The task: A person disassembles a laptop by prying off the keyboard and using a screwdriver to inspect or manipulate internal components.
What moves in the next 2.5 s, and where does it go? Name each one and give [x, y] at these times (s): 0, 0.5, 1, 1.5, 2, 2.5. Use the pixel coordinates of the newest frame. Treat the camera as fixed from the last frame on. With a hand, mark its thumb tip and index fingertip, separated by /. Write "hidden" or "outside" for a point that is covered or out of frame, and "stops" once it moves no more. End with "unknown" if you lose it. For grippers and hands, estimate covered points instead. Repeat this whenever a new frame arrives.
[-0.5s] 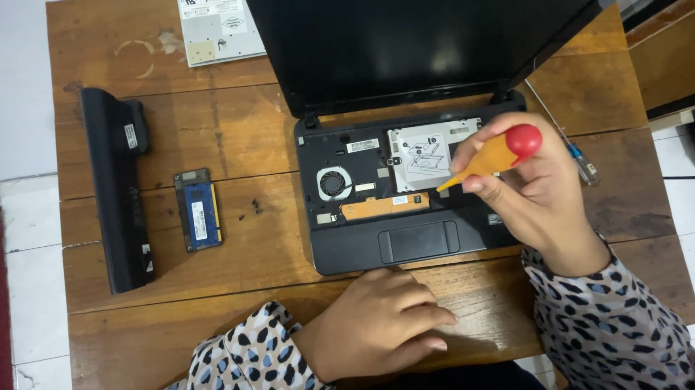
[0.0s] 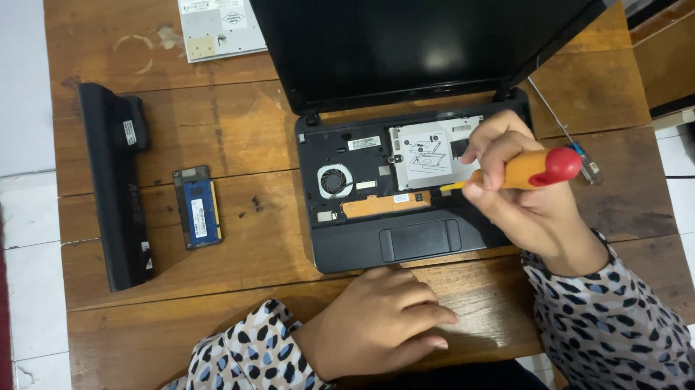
orange screwdriver with red cap: [517, 172] [492, 147] [507, 153] [516, 149] [555, 144] [501, 196]
left hand: [446, 342]/[452, 321] [447, 342]/[453, 319] [445, 342]/[451, 319] [445, 342]/[450, 319] [404, 254]/[396, 214] [395, 252]/[393, 246]
right hand: [466, 187]/[483, 185] [473, 168]/[463, 136] [464, 175]/[485, 145] [488, 160]/[490, 148] [523, 157]/[539, 139] [477, 208]/[488, 189]

